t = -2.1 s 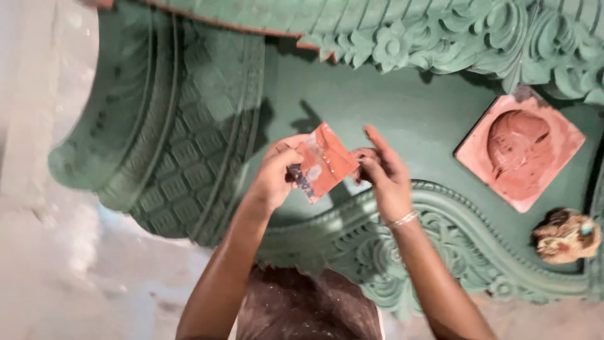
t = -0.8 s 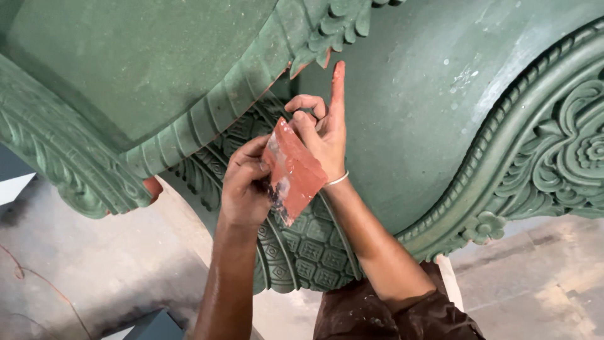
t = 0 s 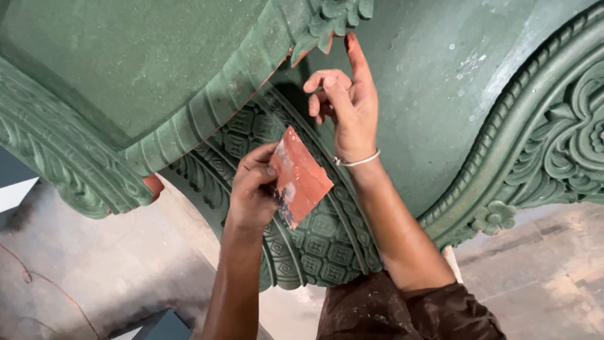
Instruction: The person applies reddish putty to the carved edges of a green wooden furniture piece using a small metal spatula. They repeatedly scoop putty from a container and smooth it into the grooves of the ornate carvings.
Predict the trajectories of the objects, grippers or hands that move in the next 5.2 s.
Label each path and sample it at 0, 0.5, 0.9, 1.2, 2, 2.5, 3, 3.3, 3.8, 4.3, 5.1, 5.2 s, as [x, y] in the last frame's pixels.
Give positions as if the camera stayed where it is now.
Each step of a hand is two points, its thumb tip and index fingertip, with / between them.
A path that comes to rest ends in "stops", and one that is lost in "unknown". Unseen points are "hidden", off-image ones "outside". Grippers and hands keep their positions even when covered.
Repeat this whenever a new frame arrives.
putty-covered flat metal spatula: [299, 177] [294, 179] [271, 182] [274, 181] [321, 210] [315, 152] [281, 170] [274, 177] [277, 179] [296, 199] [350, 198] [346, 175]
left hand: [269, 173]/[285, 145] [264, 172]/[286, 142] [246, 177]/[269, 152] [249, 177]/[270, 149] [295, 191]/[320, 176] [286, 153]/[303, 127] [254, 171]/[276, 141] [249, 177]/[269, 150] [253, 176]/[275, 147] [272, 188]/[292, 165] [327, 181]/[351, 170] [319, 162]/[341, 146]
right hand: [330, 76]/[351, 34] [329, 74]/[338, 35] [320, 73]/[346, 37] [326, 73]/[340, 34] [368, 226]/[338, 193] [393, 174]/[376, 149] [342, 78]/[361, 36] [332, 81]/[365, 42] [343, 96]/[362, 51] [339, 171]/[309, 145] [404, 190]/[372, 166] [407, 194]/[375, 173]

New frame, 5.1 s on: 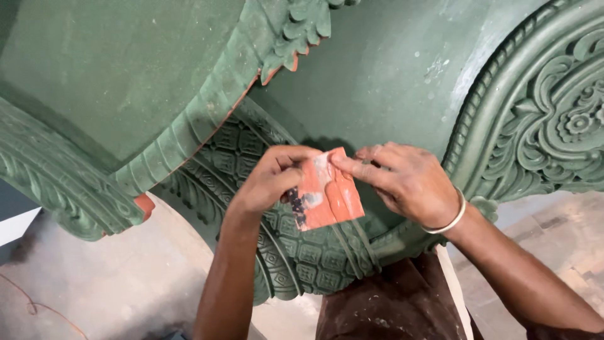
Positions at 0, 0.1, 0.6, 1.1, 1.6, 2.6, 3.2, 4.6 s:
putty-covered flat metal spatula: [326, 190] [320, 168] [277, 157] [274, 174] [273, 176] [273, 181] [276, 184] [272, 187]
left hand: [301, 176]/[325, 163] [292, 158]/[313, 141] [248, 157]/[269, 130] [248, 176]/[262, 149] [250, 180]/[263, 155] [251, 182]/[264, 158] stops
right hand: [374, 176]/[337, 156] [376, 179]/[339, 162] [313, 62]/[321, 18] [285, 43]/[287, 16] [271, 29]/outside [293, 68]/[313, 13] [305, 76]/[326, 23] [303, 72]/[326, 28]

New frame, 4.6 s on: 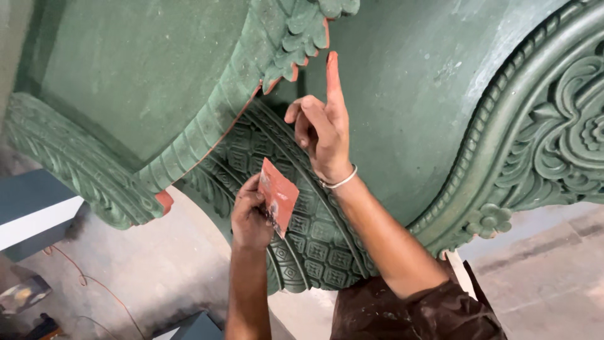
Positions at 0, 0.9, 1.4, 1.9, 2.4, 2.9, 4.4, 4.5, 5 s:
putty-covered flat metal spatula: [277, 196] [297, 218] [329, 216] [315, 183] [294, 178] [265, 195] [305, 224] [317, 219] [388, 194]
left hand: [259, 195]/[272, 171] [274, 206]/[296, 189] [302, 206]/[323, 191] [289, 176]/[304, 157] [266, 181]/[283, 154] [239, 197]/[255, 169] [279, 206]/[295, 183] [293, 206]/[314, 187] [358, 180]/[380, 166]
right hand: [307, 96]/[334, 52] [337, 204]/[290, 197] [368, 207]/[335, 187] [372, 204]/[335, 197] [330, 73]/[348, 31] [299, 69]/[347, 35] [366, 208]/[313, 204] [394, 208]/[342, 201] [461, 168]/[424, 156]

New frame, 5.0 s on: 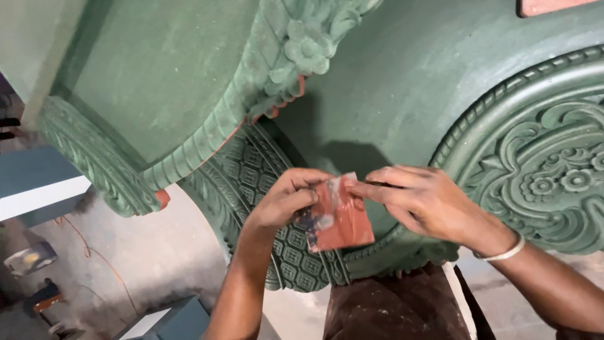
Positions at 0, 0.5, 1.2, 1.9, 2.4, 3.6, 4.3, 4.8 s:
putty-covered flat metal spatula: [338, 213] [306, 165] [276, 197] [270, 205] [269, 209] [260, 216] [259, 217] [294, 224]
left hand: [314, 199]/[336, 189] [280, 168]/[296, 141] [257, 197]/[274, 170] [251, 203]/[270, 177] [249, 206]/[268, 185] [241, 214]/[262, 190] [239, 217]/[258, 192] [267, 221]/[282, 201]
right hand: [389, 201]/[358, 188] [344, 115]/[347, 76] [311, 99]/[340, 59] [292, 113]/[340, 74] [309, 106]/[344, 69] [282, 91]/[336, 67] [279, 91]/[330, 56] [319, 211]/[277, 194]

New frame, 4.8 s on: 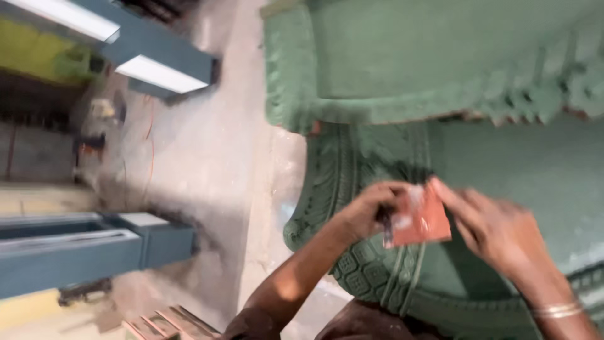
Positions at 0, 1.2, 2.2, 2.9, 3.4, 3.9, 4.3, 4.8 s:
putty-covered flat metal spatula: [416, 215] [355, 294] [370, 313] [373, 312] [351, 310] [283, 314] [234, 316] [183, 312]
left hand: [395, 201]/[414, 192] [330, 295]/[346, 277] [337, 305]/[358, 279] [341, 306]/[362, 285] [322, 307]/[342, 285] [263, 313]/[277, 292] [221, 318]/[227, 302] [176, 320]/[178, 310]
right hand: [458, 216]/[436, 181] [405, 308]/[339, 290] [402, 301]/[367, 260] [413, 285]/[385, 250] [384, 280]/[362, 248] [306, 289]/[295, 267] [234, 291]/[231, 267] [77, 283]/[80, 278]

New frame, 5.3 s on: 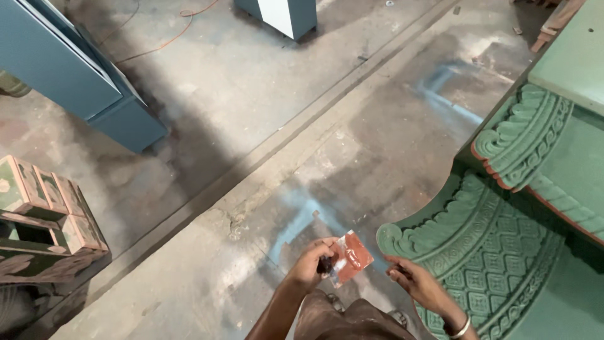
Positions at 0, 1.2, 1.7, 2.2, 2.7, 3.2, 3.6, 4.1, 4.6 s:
right hand: [390, 275]/[385, 258] [374, 267]/[368, 247] [371, 266]/[367, 249] [369, 267]/[365, 243] [369, 265]/[366, 243] [369, 266]/[363, 246] [367, 267]/[366, 249] [373, 268]/[366, 246] [374, 267]/[368, 244]

